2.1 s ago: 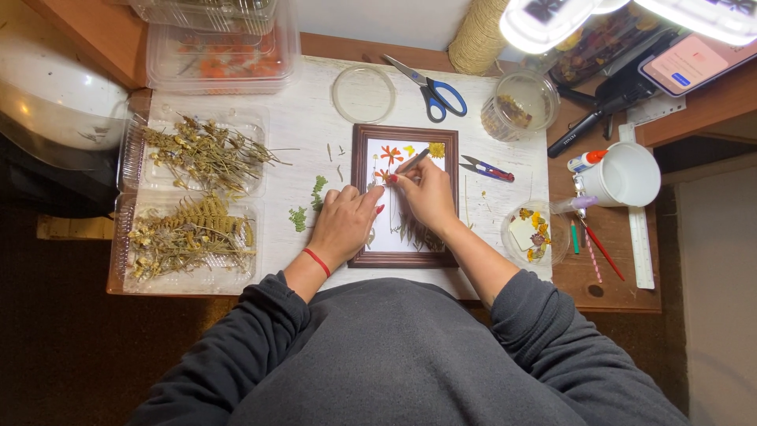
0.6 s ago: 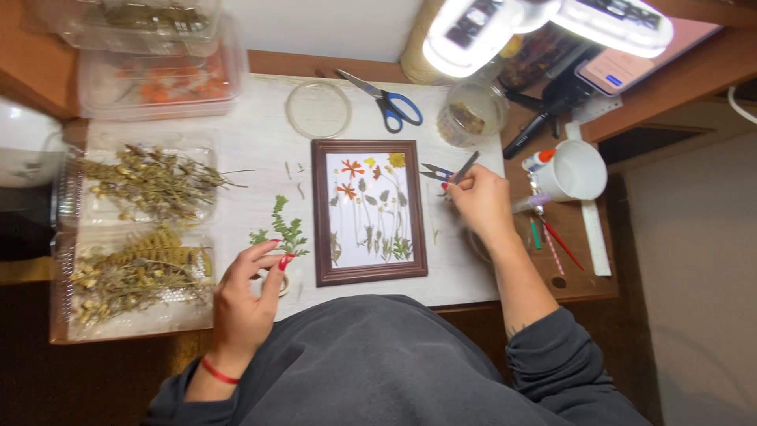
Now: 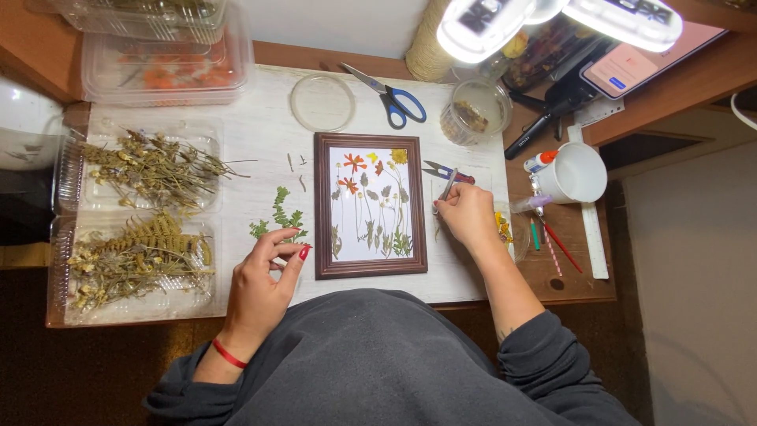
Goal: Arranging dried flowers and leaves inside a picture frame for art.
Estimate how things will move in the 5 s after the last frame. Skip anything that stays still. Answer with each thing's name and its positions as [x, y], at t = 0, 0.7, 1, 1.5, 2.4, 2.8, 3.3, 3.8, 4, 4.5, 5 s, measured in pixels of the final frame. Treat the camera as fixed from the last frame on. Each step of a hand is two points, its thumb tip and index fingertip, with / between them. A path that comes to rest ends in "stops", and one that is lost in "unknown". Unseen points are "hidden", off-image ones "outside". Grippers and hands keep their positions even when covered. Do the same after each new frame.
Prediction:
metal tweezers: [447, 187] [384, 206] [375, 207] [388, 205] [383, 205] [375, 208] [372, 205] [371, 200] stops
thin dried flower stem: [436, 222] [353, 241] [348, 241] [357, 242] [355, 239] [352, 242] [346, 240] stops
left hand: [300, 253]/[293, 231] [354, 256]/[356, 259] [355, 256]/[358, 260] [350, 253]/[357, 259] [350, 253]/[356, 259] [351, 254]/[356, 259] [323, 242]/[329, 250] [328, 251]/[329, 243] [329, 250]/[330, 244] [344, 258]/[339, 229] [355, 269]/[343, 220]
right hand: [437, 202]/[449, 207] [367, 222]/[374, 227] [360, 225]/[363, 224] [368, 225]/[374, 221] [368, 221]/[378, 218] [360, 227]/[370, 222] [359, 223]/[369, 218] [356, 220]/[364, 214] stops

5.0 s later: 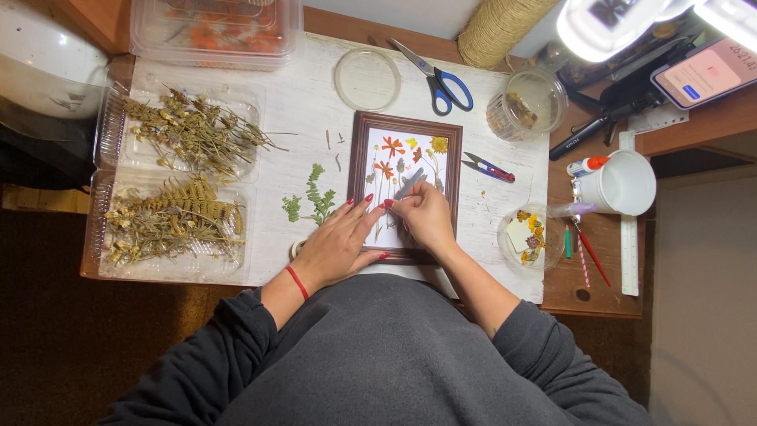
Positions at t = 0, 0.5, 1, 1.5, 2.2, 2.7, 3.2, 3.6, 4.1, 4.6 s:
metal tweezers: [408, 185] [407, 185] [406, 185] [418, 176] [414, 152] [411, 151] [409, 151] [410, 150] [417, 151] [385, 178]
right hand: [389, 203]/[400, 200] [390, 204]/[400, 199] [390, 205]/[401, 199] [400, 195]/[408, 190] [399, 169]/[408, 170] [397, 167]/[408, 170] [394, 166]/[405, 167] [394, 166]/[404, 165] [400, 166]/[409, 168] [385, 198]/[382, 182]

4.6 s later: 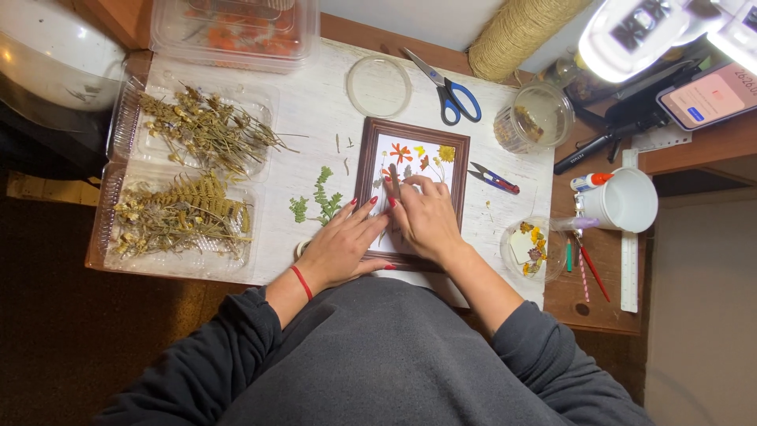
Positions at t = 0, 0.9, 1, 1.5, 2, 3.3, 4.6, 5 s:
metal tweezers: [395, 183] [410, 161] [421, 159] [434, 165] [404, 179] [405, 220] [421, 281] [417, 273]
small roll of white tape: [302, 250] [302, 250] [302, 250] [302, 250] hidden [349, 264] [376, 301] [378, 305]
left hand: [389, 266]/[386, 218] [389, 265]/[385, 216] [389, 265]/[385, 216] [391, 265]/[388, 214] [339, 255]/[334, 227] [348, 275]/[350, 250] [379, 313]/[377, 276] [381, 315]/[382, 281]
right hand: [394, 203]/[392, 187] [406, 182]/[398, 186] [417, 179]/[404, 181] [428, 188]/[415, 186] [404, 199]/[405, 197] [402, 238]/[391, 233] [388, 292]/[387, 287] [390, 289]/[390, 284]

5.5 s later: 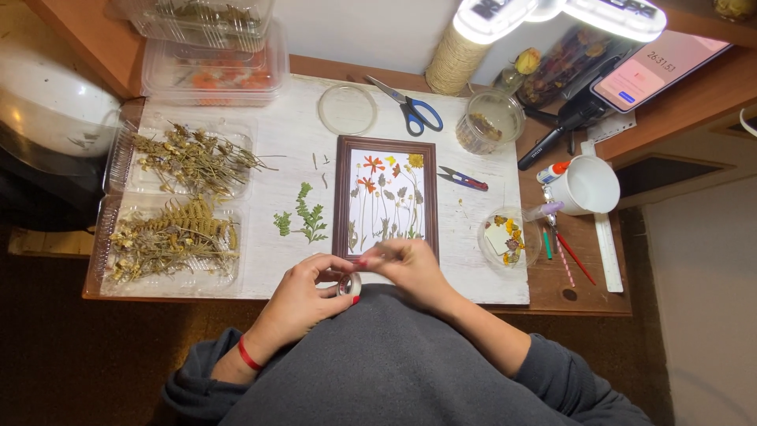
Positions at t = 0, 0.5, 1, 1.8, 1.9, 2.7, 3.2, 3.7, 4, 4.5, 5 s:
metal tweezers: [386, 251] [471, 182] [445, 182] [443, 183] [451, 187] stops
red and blue thread snips: [464, 179] [464, 179] [464, 179] [451, 175] [453, 176] [447, 192] [402, 217] [366, 256] [365, 260] [360, 262] [358, 262]
small roll of white tape: [349, 285] [345, 283] [346, 278] [343, 272] [343, 273] [345, 270] [346, 269] [344, 269] [348, 272] stops
left hand: [352, 297]/[354, 273] [344, 296]/[347, 271] [345, 292]/[347, 268] [342, 287]/[344, 263] [342, 287]/[343, 263] [343, 285]/[345, 261] [344, 285]/[346, 259] [344, 284]/[346, 258] [347, 287]/[350, 262] stops
right hand: [368, 261]/[362, 261] [464, 192]/[459, 186] [462, 191]/[461, 188] [457, 188]/[459, 182] [462, 183]/[462, 177] [451, 191]/[439, 179] [398, 232]/[387, 222] [379, 259]/[381, 259] [372, 264]/[377, 263] [366, 265]/[371, 264] [364, 265]/[370, 265]

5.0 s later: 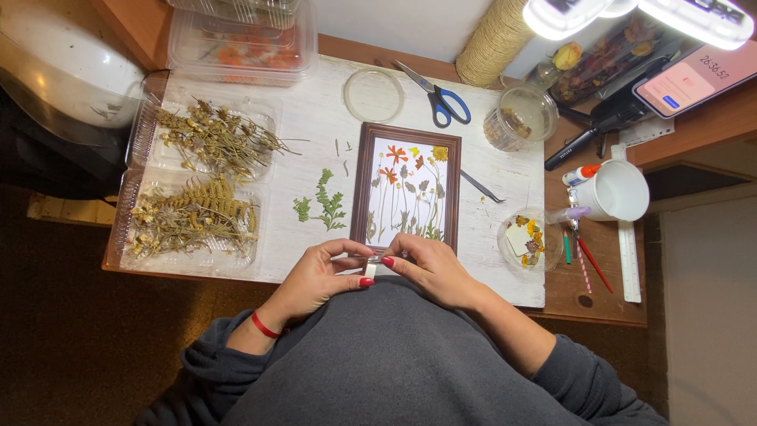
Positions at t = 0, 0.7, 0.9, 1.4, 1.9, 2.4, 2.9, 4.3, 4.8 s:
red and blue thread snips: [382, 258] [382, 255] [381, 253] [485, 176] [488, 168] [497, 179] stops
small roll of white tape: [369, 270] [369, 269] [367, 266] [328, 256] hidden hidden hidden hidden hidden
left hand: [367, 282]/[373, 256] [367, 283]/[374, 257] [367, 279]/[373, 253] [323, 266]/[332, 241] [337, 259]/[339, 238] [357, 237]/[367, 217] [345, 234]/[363, 220] [333, 225]/[348, 214] [327, 217]/[366, 219]
right hand: [386, 261]/[390, 260] [384, 260]/[395, 261] [384, 256]/[389, 255] [491, 190]/[495, 178] [489, 181]/[500, 169] [392, 222]/[371, 224] [379, 221]/[359, 224] [393, 215]/[377, 216] [377, 226]/[373, 224]

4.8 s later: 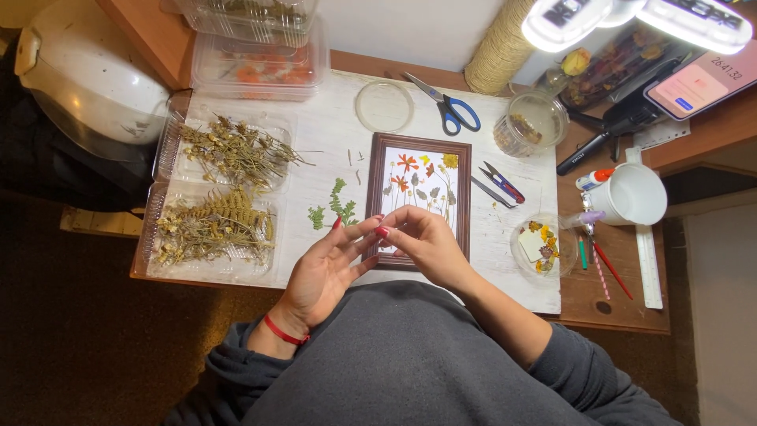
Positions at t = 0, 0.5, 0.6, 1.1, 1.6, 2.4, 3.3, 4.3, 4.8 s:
small snippet of white tape: [380, 221] [380, 224] [380, 224] [378, 242] [378, 242] [381, 250] [375, 226] stops
left hand: [336, 223]/[374, 224] [338, 225]/[374, 227] [338, 226]/[373, 227] [361, 244]/[370, 232] [366, 244]/[375, 230] [371, 248]/[384, 251] [368, 241]/[375, 221] stops
right hand: [385, 231]/[381, 229] [385, 236]/[381, 228] [385, 235]/[382, 230] [392, 244]/[387, 238] [393, 250]/[386, 239] [394, 260]/[396, 251] [391, 229]/[377, 229] [388, 231]/[376, 230] [385, 234]/[376, 232]

